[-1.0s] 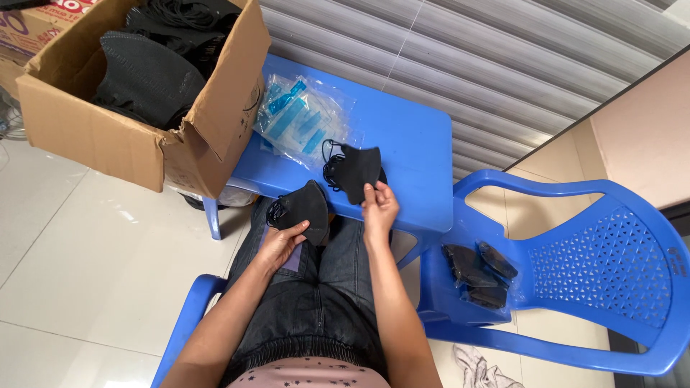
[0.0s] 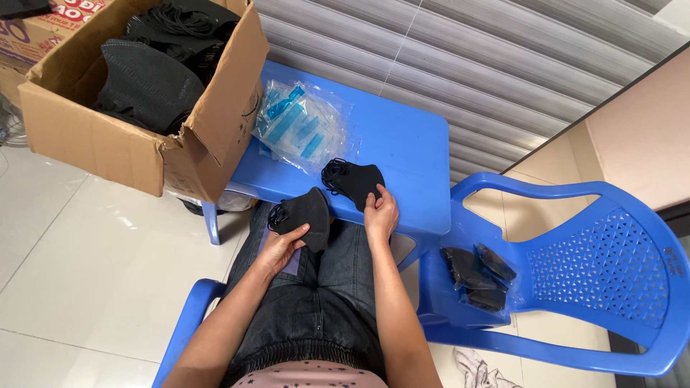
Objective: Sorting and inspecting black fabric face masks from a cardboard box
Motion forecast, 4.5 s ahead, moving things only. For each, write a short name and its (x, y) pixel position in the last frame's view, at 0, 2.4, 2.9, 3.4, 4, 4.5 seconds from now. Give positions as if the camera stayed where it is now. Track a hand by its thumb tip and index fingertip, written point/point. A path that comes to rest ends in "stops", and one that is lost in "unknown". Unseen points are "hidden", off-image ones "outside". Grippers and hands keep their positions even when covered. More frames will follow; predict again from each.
stack of black face masks: (304, 217) (304, 232) (305, 236) (317, 223) (337, 207) (321, 216)
right hand: (372, 195)/(378, 186) (312, 240)/(316, 230) (314, 243)/(319, 232) (325, 231)/(331, 221) (349, 219)/(358, 202) (339, 226)/(350, 205)

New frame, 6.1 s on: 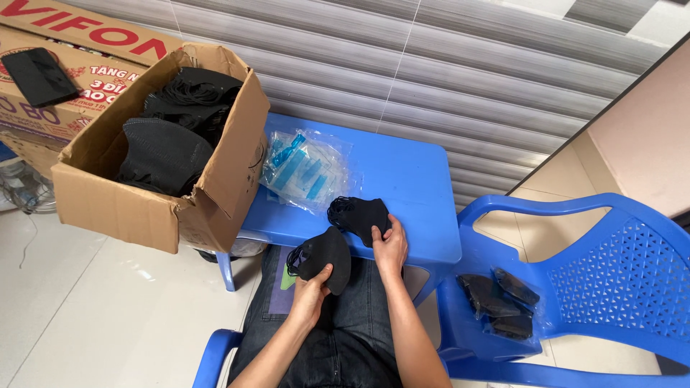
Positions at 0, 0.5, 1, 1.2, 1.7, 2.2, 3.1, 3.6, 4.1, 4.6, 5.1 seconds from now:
left hand: (331, 266)/(329, 256) (333, 265)/(330, 254) (336, 270)/(334, 259) (336, 267)/(329, 257) (334, 266)/(326, 255) (331, 265)/(324, 256) (327, 261)/(315, 258) (329, 264)/(320, 258) (328, 262)/(322, 258) (331, 260)/(325, 257) (334, 262)/(328, 257)
right hand: (375, 227)/(391, 214) (358, 252)/(351, 246) (348, 258)/(352, 244) (349, 259)/(355, 238) (347, 259)/(351, 250) (341, 260)/(339, 255) (378, 228)/(387, 220) (377, 230)/(382, 220) (377, 230)/(381, 219) (366, 239)/(364, 231) (344, 261)/(352, 241)

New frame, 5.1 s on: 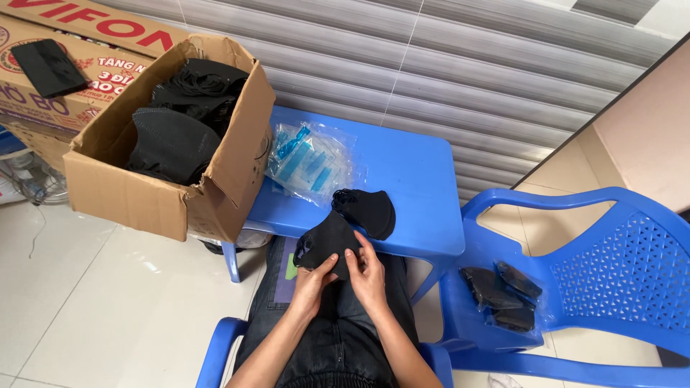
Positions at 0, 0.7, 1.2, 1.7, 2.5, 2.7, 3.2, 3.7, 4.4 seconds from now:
stack of black face masks: (329, 244) (323, 245) (313, 245) (315, 244) (321, 244) (325, 246) (333, 248) (325, 246) (322, 245)
right hand: (350, 253)/(357, 233) (351, 252)/(350, 248) (382, 218)/(386, 216) (387, 220)/(391, 216) (379, 226)/(391, 217) (356, 244)/(361, 234) (352, 249)/(357, 235) (354, 250)/(353, 233) (349, 253)/(348, 248)

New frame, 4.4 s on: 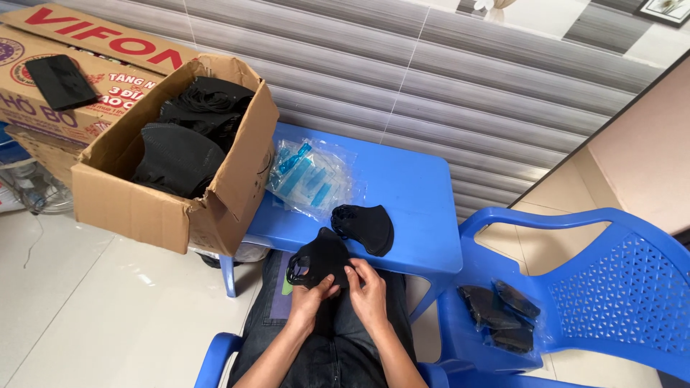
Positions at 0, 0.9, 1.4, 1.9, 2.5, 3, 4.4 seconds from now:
right hand: (348, 268)/(347, 263) (380, 235)/(389, 227) (379, 239)/(386, 226) (370, 244)/(372, 234) (354, 272)/(362, 254) (351, 276)/(353, 269) (377, 238)/(388, 227)

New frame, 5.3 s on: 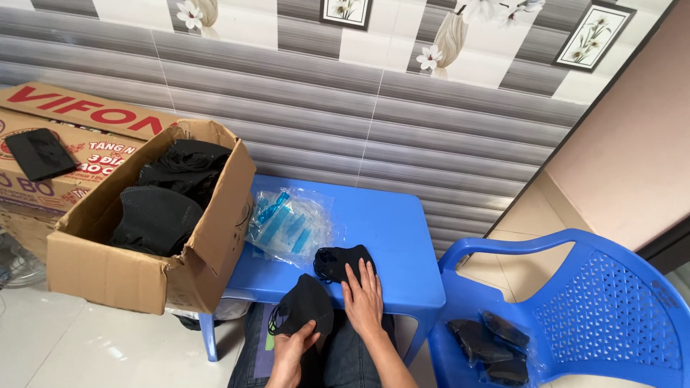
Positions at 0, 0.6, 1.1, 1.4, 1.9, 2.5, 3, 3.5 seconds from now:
left hand: (314, 321)/(316, 322) (314, 319)/(316, 322) (313, 322)/(311, 315) (314, 319)/(311, 313) (312, 318)/(311, 313) (310, 322)/(306, 318) (306, 321)/(305, 319) (300, 319)/(298, 312)
right hand: (344, 284)/(347, 263) (344, 285)/(347, 266) (348, 283)/(350, 263) (333, 307)/(335, 289) (327, 316)/(326, 307) (324, 306)/(321, 303) (356, 270)/(365, 261) (355, 273)/(366, 260)

